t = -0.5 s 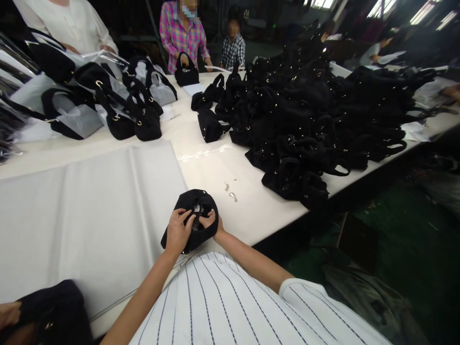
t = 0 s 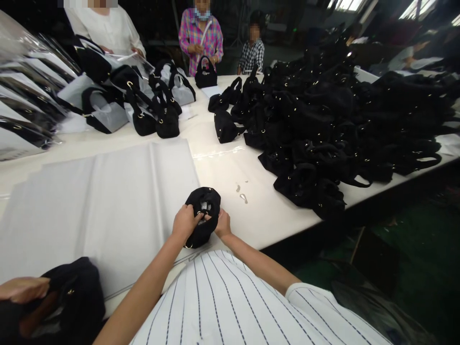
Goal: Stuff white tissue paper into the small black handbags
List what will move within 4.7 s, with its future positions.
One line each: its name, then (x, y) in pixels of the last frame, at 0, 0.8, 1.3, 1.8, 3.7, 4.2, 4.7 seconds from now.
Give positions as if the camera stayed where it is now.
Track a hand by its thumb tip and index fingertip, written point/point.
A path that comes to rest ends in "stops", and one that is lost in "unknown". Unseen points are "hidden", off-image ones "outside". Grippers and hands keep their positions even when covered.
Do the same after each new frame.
left hand: (201, 212)/(194, 212) (191, 219)/(194, 213) (193, 217)/(196, 216) (192, 221)/(199, 215) (187, 209)/(187, 208) (189, 209)/(187, 209) unknown
right hand: (208, 215)/(211, 215) (200, 219)/(206, 217) stops

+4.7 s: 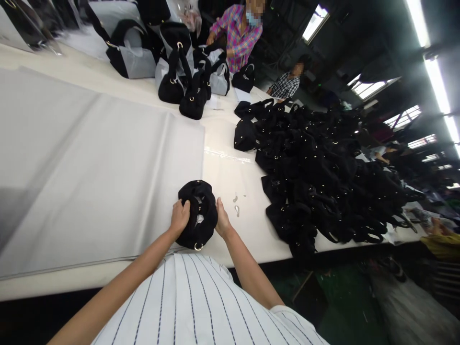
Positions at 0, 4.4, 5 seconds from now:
small black handbag: (197, 214) (229, 119) (229, 119)
small black handbag: (246, 135) (249, 130) (245, 116)
right hand: (219, 199)/(208, 197) (246, 140)/(253, 142) (234, 155)/(236, 150)

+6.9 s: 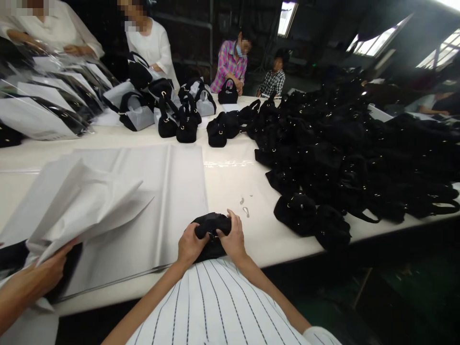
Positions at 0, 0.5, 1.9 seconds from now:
small black handbag: (211, 235) (225, 231) (222, 237)
left hand: (205, 233)/(201, 229) (208, 226)/(207, 223) (211, 228)/(219, 221)
right hand: (218, 230)/(226, 212) (249, 222)/(247, 213) (241, 245)/(230, 246)

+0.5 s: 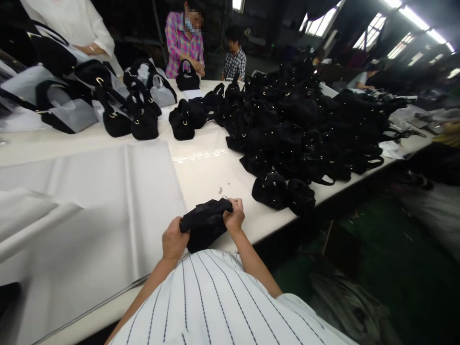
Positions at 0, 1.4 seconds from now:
left hand: (186, 223)/(185, 220) (188, 224)/(196, 215)
right hand: (228, 209)/(225, 201) (223, 232)/(212, 236)

